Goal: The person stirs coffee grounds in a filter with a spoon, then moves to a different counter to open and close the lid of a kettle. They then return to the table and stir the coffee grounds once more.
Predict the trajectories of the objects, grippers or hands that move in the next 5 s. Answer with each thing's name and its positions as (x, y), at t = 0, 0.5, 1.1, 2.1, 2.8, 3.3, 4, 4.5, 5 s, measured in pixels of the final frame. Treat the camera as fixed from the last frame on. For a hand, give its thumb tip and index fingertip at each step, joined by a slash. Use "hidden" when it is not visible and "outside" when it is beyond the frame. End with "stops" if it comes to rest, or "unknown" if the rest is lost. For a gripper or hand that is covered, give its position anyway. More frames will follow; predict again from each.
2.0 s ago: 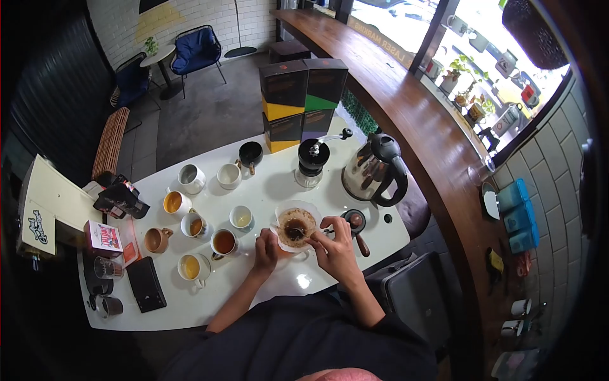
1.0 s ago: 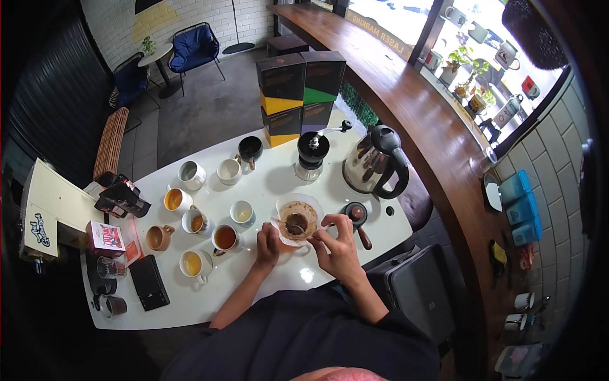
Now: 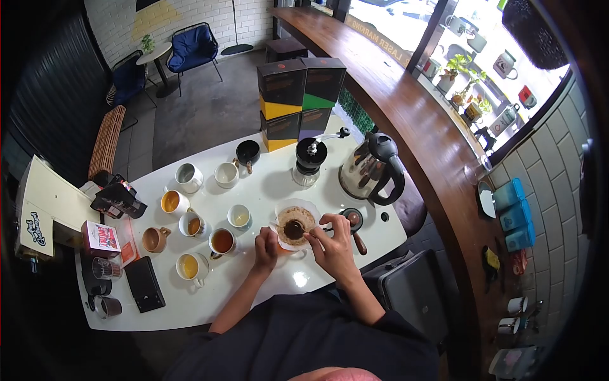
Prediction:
small metal spoon: (304, 232) (298, 237) (296, 236) (297, 238) (299, 235) (300, 234) (302, 233) (317, 228) (311, 228)
right hand: (307, 237)/(313, 234) (301, 242)/(306, 236) (301, 241)/(305, 236) (302, 244)/(306, 238) (304, 238)/(309, 233) (304, 240)/(308, 235) (308, 238)/(311, 232) (323, 231)/(328, 226) (317, 233)/(317, 226)

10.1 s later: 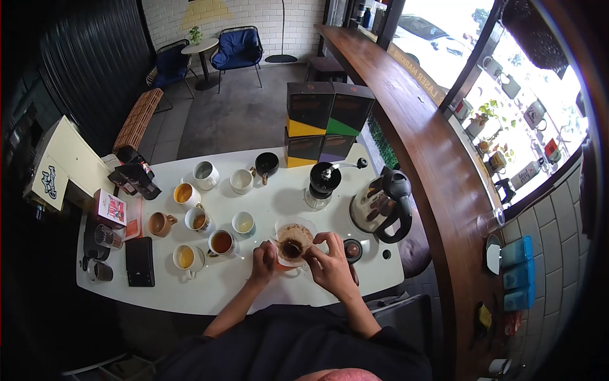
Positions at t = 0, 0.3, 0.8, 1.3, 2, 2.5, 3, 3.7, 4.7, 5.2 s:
right hand: (308, 259)/(307, 254) (309, 256)/(309, 252) (310, 254)/(308, 250) (310, 253)/(309, 249) (307, 253)/(309, 248) (304, 257)/(304, 253) (306, 252)/(309, 246) (306, 251)/(309, 247) (310, 248)/(315, 245) (307, 253)/(311, 252)

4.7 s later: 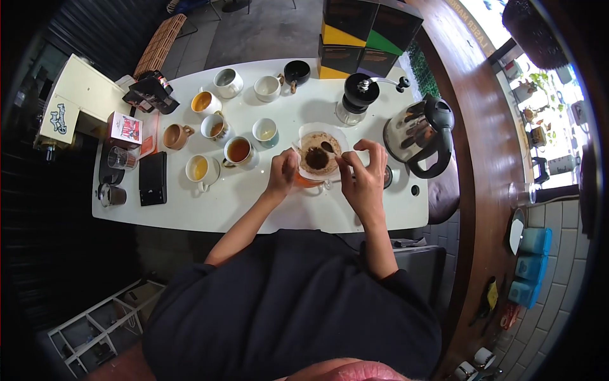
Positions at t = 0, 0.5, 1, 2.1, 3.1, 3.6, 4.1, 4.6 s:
small metal spoon: (333, 153) (328, 161) (328, 168) (325, 169) (329, 164) stops
right hand: (337, 161)/(344, 158) (333, 166)/(338, 167) (340, 169)/(342, 182) (329, 181)/(338, 190) (330, 177)/(341, 184) stops

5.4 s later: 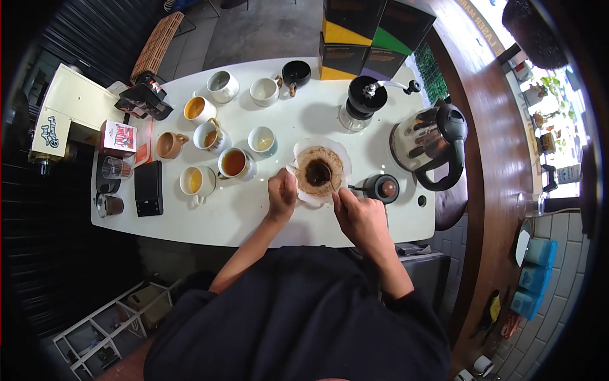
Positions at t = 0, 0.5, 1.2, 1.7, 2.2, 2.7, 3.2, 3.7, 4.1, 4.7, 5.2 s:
small metal spoon: (330, 183) (322, 190) (335, 175) (328, 182) (327, 181) (325, 187) (329, 181) (338, 165) (325, 181) stops
right hand: (333, 197)/(345, 205) (326, 206)/(338, 213) (339, 192)/(351, 202) (331, 196)/(342, 203) (333, 192)/(339, 187) (329, 199)/(333, 194) (341, 185)/(347, 185) (347, 176)/(353, 178) (330, 192)/(335, 188) (340, 189)/(345, 190) (341, 186)/(344, 187)

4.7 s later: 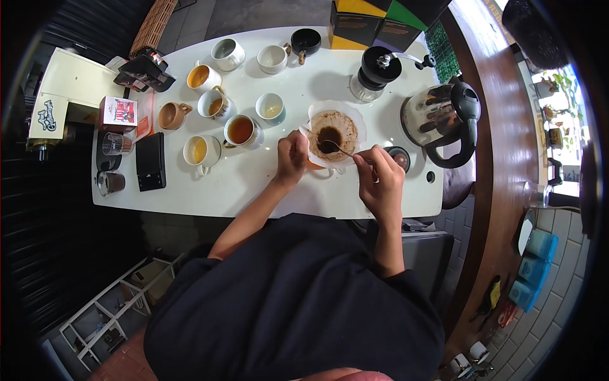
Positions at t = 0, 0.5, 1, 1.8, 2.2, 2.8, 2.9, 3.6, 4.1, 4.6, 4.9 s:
left hand: (303, 135)/(306, 147) (303, 136)/(306, 148) (301, 136)/(305, 147) (299, 138)/(305, 137) (300, 137)/(306, 135) (299, 138)/(302, 134) (301, 139)/(302, 135) (301, 136)/(307, 136) (300, 136)/(310, 142) (301, 137)/(308, 140) (299, 135)/(305, 143)
right hand: (355, 158)/(360, 159) (355, 155)/(359, 156) (355, 155)/(358, 155) (348, 156)/(352, 156) (349, 151)/(352, 152) (347, 147)/(355, 151) (348, 147)/(356, 151) (347, 153)/(353, 156) (349, 155)/(355, 160) (347, 151)/(354, 154) (350, 148)/(357, 152)

